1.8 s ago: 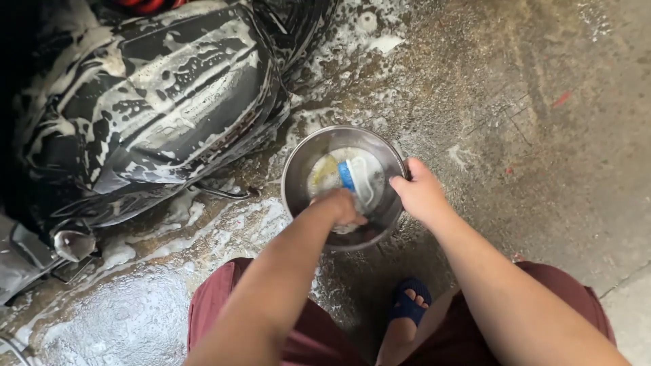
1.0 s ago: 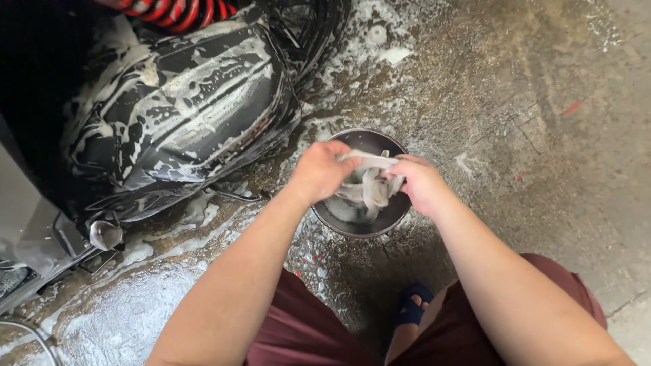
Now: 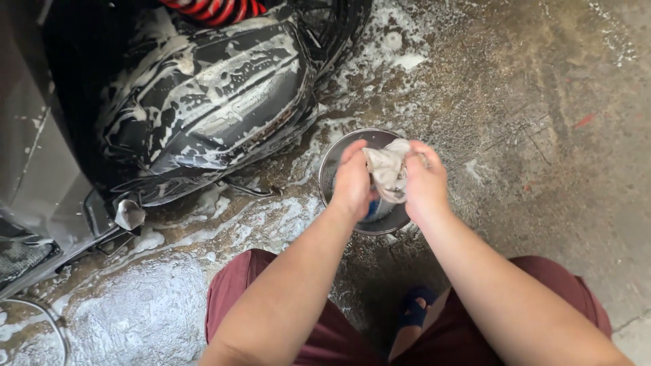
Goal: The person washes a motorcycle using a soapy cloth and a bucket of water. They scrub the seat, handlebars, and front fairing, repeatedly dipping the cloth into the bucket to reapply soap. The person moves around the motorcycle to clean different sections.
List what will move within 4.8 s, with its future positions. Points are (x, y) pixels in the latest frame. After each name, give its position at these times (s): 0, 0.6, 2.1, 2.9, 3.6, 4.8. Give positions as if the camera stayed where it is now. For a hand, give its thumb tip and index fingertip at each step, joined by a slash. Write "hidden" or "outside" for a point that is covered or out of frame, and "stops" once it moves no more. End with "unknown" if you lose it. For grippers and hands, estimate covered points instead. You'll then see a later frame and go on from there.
white washcloth: (388, 170) (381, 166) hidden hidden outside hidden
left hand: (367, 153)/(368, 144) (375, 158)/(383, 171) unknown
right hand: (401, 154)/(403, 142) (375, 159)/(381, 163) unknown

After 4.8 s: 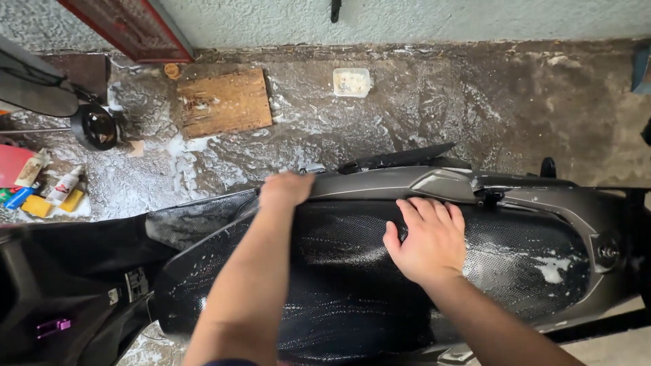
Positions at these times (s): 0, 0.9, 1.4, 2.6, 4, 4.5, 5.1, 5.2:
white washcloth: hidden (351, 158) hidden outside outside outside hidden hidden
left hand: (319, 174)/(294, 175) (370, 163)/(370, 159) (274, 200)/(276, 190) outside outside outside (128, 363)/(133, 333) (133, 345)/(126, 325)
right hand: (391, 223)/(400, 203) (393, 224)/(397, 201) (399, 221)/(402, 199) (395, 201)/(393, 188) outside outside (176, 348)/(175, 330) (176, 345)/(175, 328)

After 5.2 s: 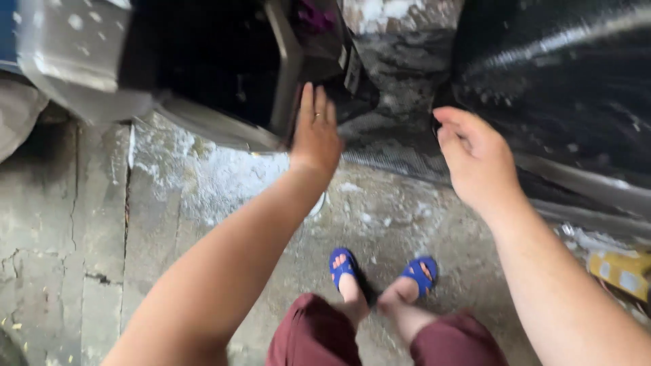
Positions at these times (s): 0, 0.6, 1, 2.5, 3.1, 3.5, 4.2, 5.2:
white washcloth: hidden hidden (354, 46) (327, 125) (300, 38) (311, 9) outside (337, 39)
left hand: (340, 146)/(333, 124) (336, 160)/(337, 150) (369, 89)/(372, 55) (333, 149)/(332, 144) (312, 96)/(311, 74) (312, 135)/(314, 136) (356, 13)/(350, 8) (351, 58)/(354, 33)
right hand: (441, 131)/(437, 110) (419, 138)/(412, 124) (413, 139)/(406, 124) (391, 148)/(388, 133) (419, 148)/(410, 122) (452, 124)/(441, 101) (446, 0)/outside (397, 137)/(391, 116)

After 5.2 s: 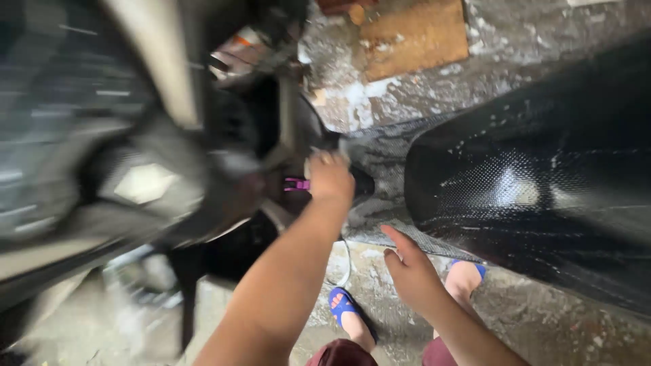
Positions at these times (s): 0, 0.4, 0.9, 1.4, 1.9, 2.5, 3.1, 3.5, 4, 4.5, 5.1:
white washcloth: (328, 160) (301, 184) (293, 257) outside (22, 98) outside outside (25, 54) outside outside outside
motorcycle handlebar with dashboard: (86, 132) (86, 132) (86, 132) (86, 132) (84, 125) (72, 114) (85, 105) (96, 125) (88, 129) outside outside
left hand: (342, 173)/(341, 149) (312, 215)/(311, 193) (290, 289)/(312, 255) outside outside outside outside outside outside outside outside
right hand: (391, 252)/(384, 226) (383, 259)/(378, 219) (364, 288)/(366, 231) outside (22, 128)/(19, 90) outside outside (66, 153)/outside (13, 328)/outside outside outside

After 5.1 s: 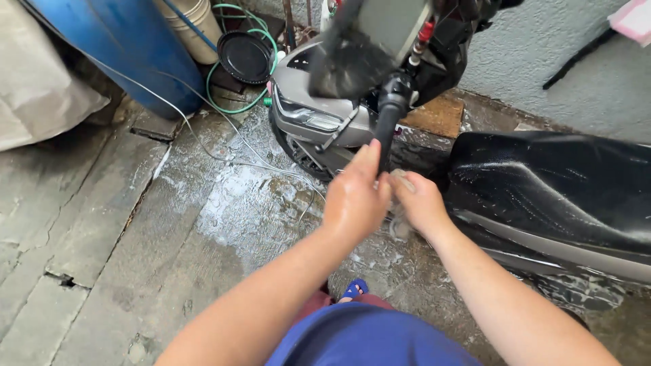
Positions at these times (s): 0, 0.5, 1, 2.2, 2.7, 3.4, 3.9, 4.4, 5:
round metal bucket: (553, 330) (553, 330) (553, 330) (553, 330) (553, 330) (553, 324) outside outside outside
white washcloth: (400, 198) (433, 255) outside outside outside (578, 353) outside outside outside
left hand: (384, 176)/(377, 139) (366, 236)/(380, 199) outside/(519, 343) outside outside outside/(567, 351) outside outside outside
right hand: (389, 178)/(391, 181) (453, 239)/(447, 241) outside outside outside (560, 346)/(556, 346) outside outside outside

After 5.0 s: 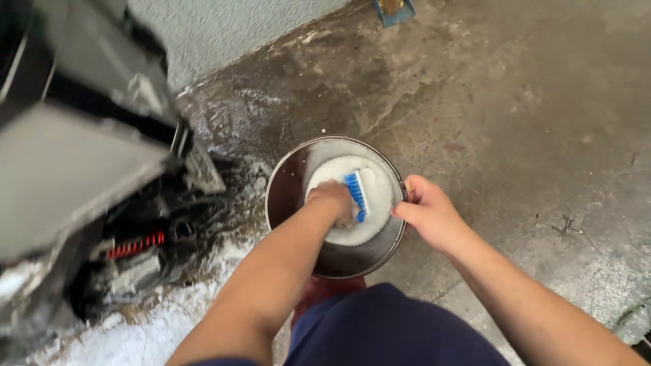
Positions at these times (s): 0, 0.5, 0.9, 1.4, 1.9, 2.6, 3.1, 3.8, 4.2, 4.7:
round metal bucket: (337, 207) (350, 58) outside outside outside outside (68, 24) (19, 102) (4, 118) (9, 149)
white washcloth: (344, 211) (360, 80) (350, 30) outside outside outside (56, 23) outside outside outside
left hand: (349, 227)/(339, 201) (354, 73)/(352, 75) (339, 28)/(337, 38) outside outside outside (62, 11)/(71, 34) outside outside outside
right hand: (398, 211)/(403, 206) (399, 79)/(407, 71) outside outside outside outside outside (13, 80)/(12, 78) outside (0, 128)/outside

